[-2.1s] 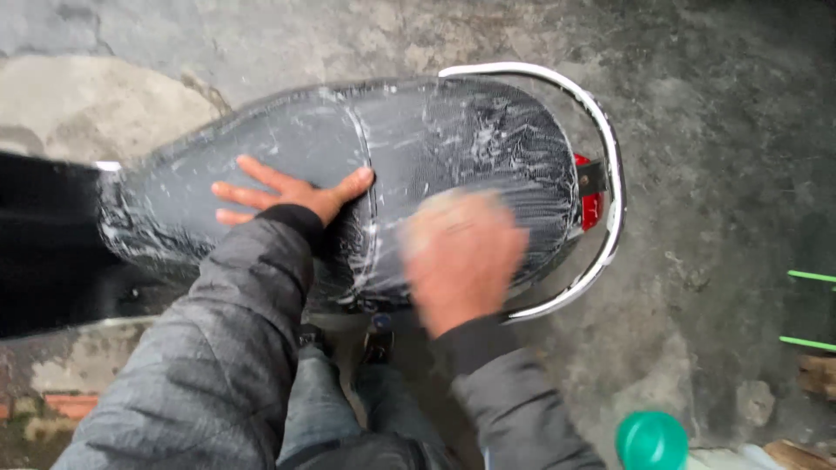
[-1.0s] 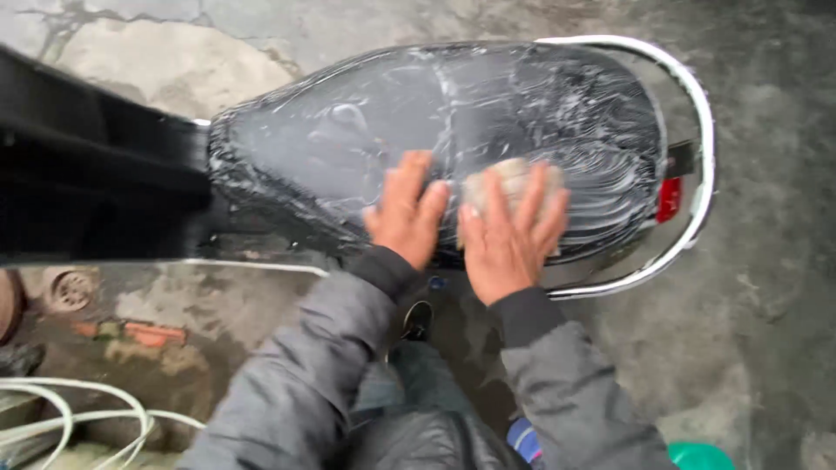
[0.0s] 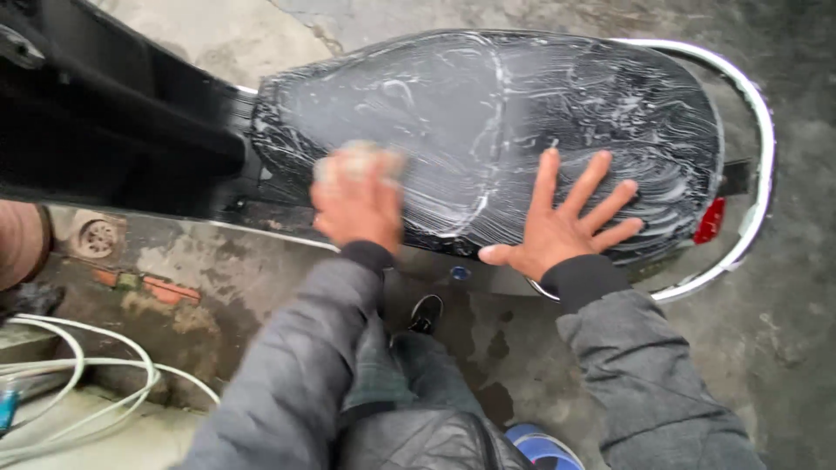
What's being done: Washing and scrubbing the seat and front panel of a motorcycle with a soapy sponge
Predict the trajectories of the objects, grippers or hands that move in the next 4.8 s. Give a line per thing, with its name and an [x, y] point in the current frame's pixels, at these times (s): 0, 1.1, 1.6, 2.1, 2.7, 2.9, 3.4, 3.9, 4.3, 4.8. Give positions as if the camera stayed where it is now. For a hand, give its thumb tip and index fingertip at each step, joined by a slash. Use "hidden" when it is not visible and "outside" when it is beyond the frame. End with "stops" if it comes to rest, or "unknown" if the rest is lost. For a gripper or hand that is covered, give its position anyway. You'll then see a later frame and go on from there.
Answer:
beige soapy washing cloth: [361, 172] [259, 108] [329, 180] [345, 207] [289, 109] [292, 76] [314, 68] [374, 102] [367, 91] [351, 114]
left hand: [383, 182]/[380, 165] [263, 104]/[256, 97] [344, 206]/[347, 177] [365, 228]/[365, 195] [313, 127]/[314, 96] [319, 87]/[303, 50] [340, 86]/[333, 50] [399, 138]/[403, 94] [384, 121]/[391, 79] [385, 143]/[374, 96]
right hand: [488, 260]/[553, 158] [443, 243]/[537, 136] [433, 237]/[534, 128] [438, 241]/[534, 129] [437, 241]/[533, 128] [438, 241]/[533, 127] [446, 239]/[537, 131] [438, 240]/[533, 128] [437, 226]/[535, 125] [443, 240]/[532, 133]

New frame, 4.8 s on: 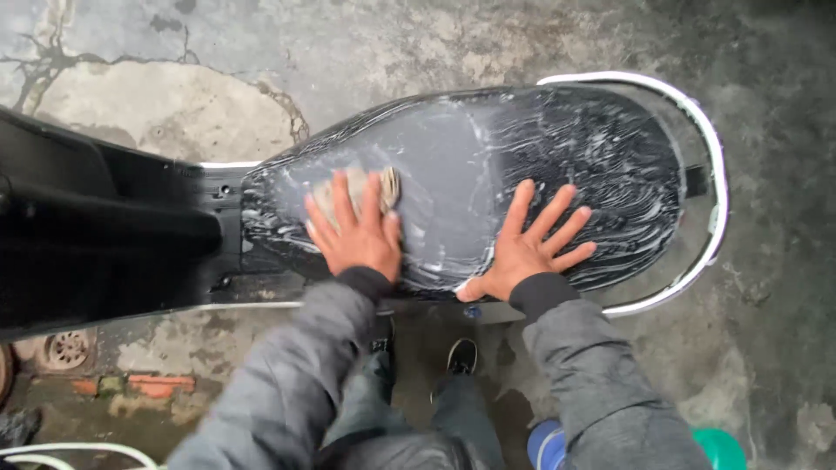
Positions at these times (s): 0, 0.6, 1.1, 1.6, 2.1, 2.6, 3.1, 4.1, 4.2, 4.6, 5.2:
beige soapy washing cloth: [355, 198] [622, 260] [680, 182] [671, 158] [660, 145] [658, 149] [668, 152] [658, 140] [661, 128] [628, 98] [628, 101]
left hand: [392, 217]/[375, 178] [615, 273]/[566, 223] [601, 223]/[519, 192] [610, 221]/[532, 195] [609, 211]/[548, 210] [614, 195]/[547, 207] [621, 197]/[560, 203] [652, 197]/[597, 207] [656, 191]/[597, 212] [636, 157]/[604, 216] [653, 145]/[620, 207]
right hand: [468, 297]/[530, 188] [585, 278]/[586, 240] [643, 181]/[671, 147] [622, 172]/[644, 144] [624, 180]/[627, 147] [649, 196]/[634, 170] [666, 202]/[645, 174] [666, 186]/[650, 153] [672, 169]/[643, 144] [653, 132]/[615, 127] [658, 129]/[624, 132]

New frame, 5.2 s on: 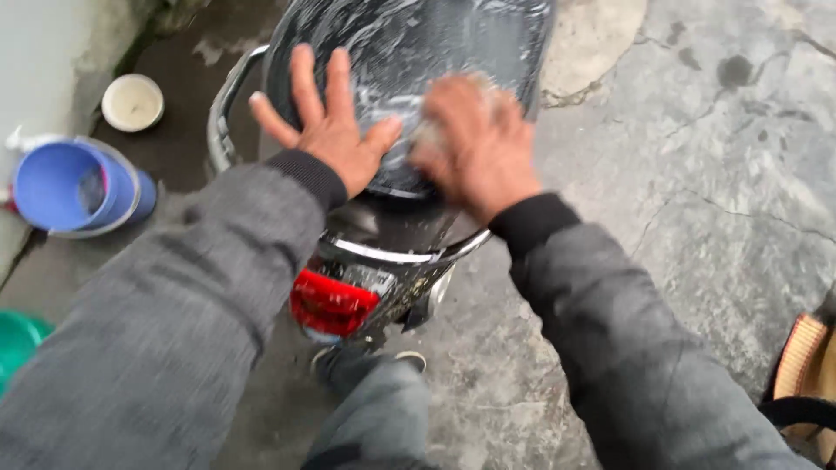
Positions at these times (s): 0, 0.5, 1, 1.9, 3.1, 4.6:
beige soapy washing cloth: [460, 115] [480, 102] [496, 85] outside [504, 17] [323, 48]
left hand: [394, 118]/[337, 55] [393, 117]/[336, 56] [394, 119]/[334, 60] [489, 92]/[354, 75] [469, 86]/[358, 78] [470, 86]/[344, 102]
right hand: [411, 154]/[424, 102] [444, 130]/[446, 96] [467, 121]/[464, 73] [487, 45]/outside [497, 75]/[479, 16] [310, 67]/[275, 27]

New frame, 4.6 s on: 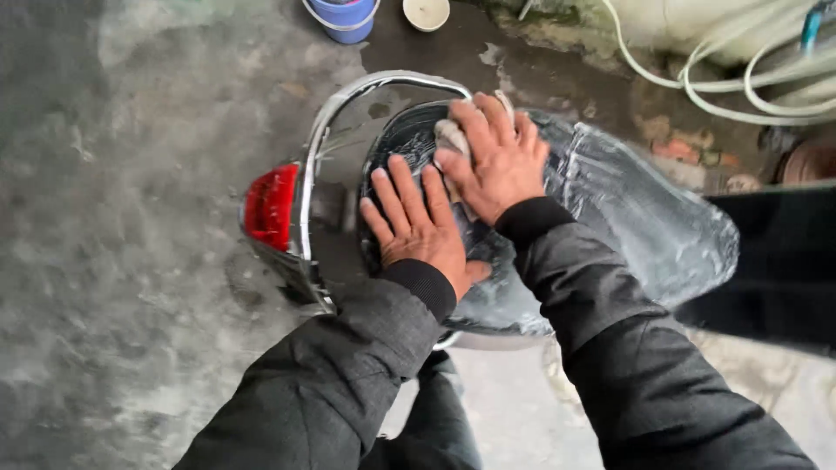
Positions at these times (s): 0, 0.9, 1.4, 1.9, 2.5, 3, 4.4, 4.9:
beige soapy washing cloth: [473, 141] [587, 106] [622, 132] [673, 182] [654, 162] [718, 199] [733, 219] [726, 204]
left hand: [488, 274]/[429, 169] [526, 261]/[468, 147] [529, 267]/[476, 148] [565, 289]/[550, 179] [630, 325]/[646, 212] [638, 273]/[671, 205] [658, 296]/[650, 214] [665, 293]/[654, 208]
right hand: [452, 134]/[476, 99] [568, 98]/[581, 92] [604, 131]/[618, 118] [642, 186]/[669, 171] [644, 152]/[650, 144] [711, 182]/[714, 175] [704, 219]/[724, 204] [700, 208]/[716, 190]

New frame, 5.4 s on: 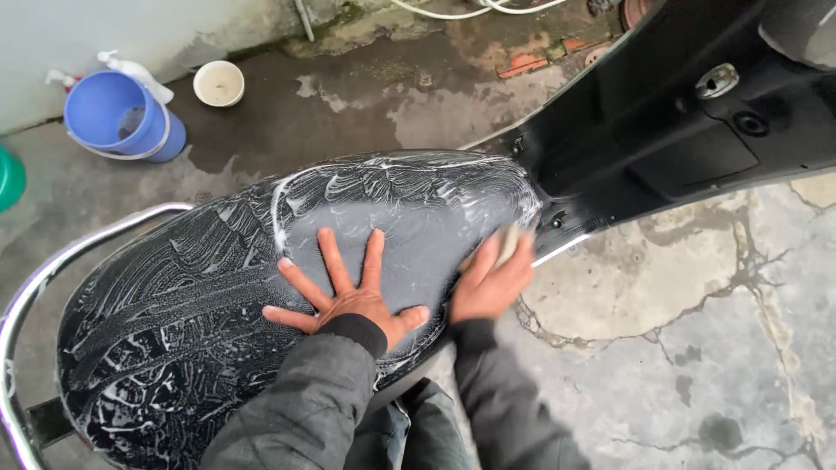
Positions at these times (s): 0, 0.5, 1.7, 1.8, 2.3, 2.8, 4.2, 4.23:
beige soapy washing cloth: [499, 251] [518, 218] [404, 162] [403, 161] [451, 181] [482, 177] [301, 343] [303, 344]
left hand: [419, 310]/[373, 233] [420, 312]/[374, 237] [428, 315]/[376, 233] [427, 315]/[375, 234] [426, 313]/[373, 230] [428, 312]/[375, 231] [353, 365]/[303, 323] [349, 364]/[299, 324]
right hand: [493, 235]/[521, 223] [503, 213]/[532, 199] [392, 180]/[396, 152] [390, 186]/[388, 158] [440, 202]/[441, 170] [472, 198]/[484, 167] [329, 369]/[313, 309] [331, 370]/[312, 310]

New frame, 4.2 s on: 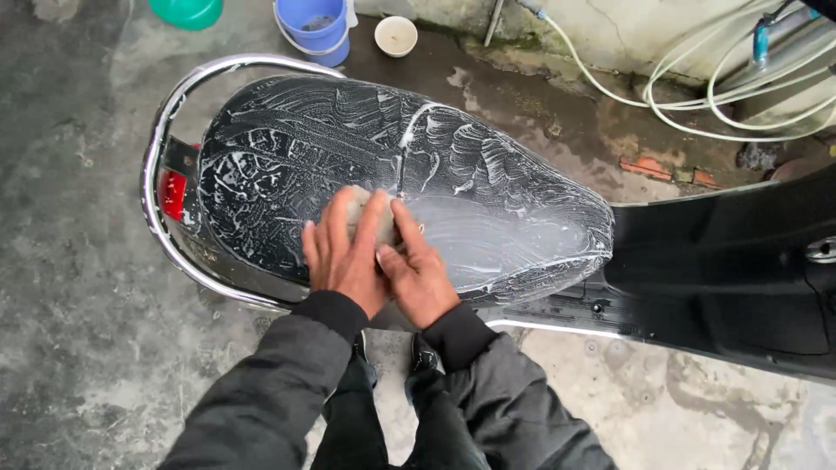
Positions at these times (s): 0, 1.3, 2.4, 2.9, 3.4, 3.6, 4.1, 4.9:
beige soapy washing cloth: [374, 218] [230, 201] [338, 122] [356, 97] [318, 68] [370, 67] [447, 93] [446, 113]
left hand: [391, 261]/[383, 201] [253, 228]/[222, 181] [342, 152]/[351, 77] [339, 214]/[286, 134] [381, 214]/[352, 150] [363, 216]/[364, 135] [422, 171]/[352, 108] [440, 161]/[354, 102]
right hand: [382, 249]/[395, 200] [363, 200]/[412, 156] [357, 182]/[410, 115] [337, 110]/[372, 83] [277, 68]/[307, 61] [344, 72]/[360, 75] [432, 90]/[463, 90] [439, 93]/[461, 88]

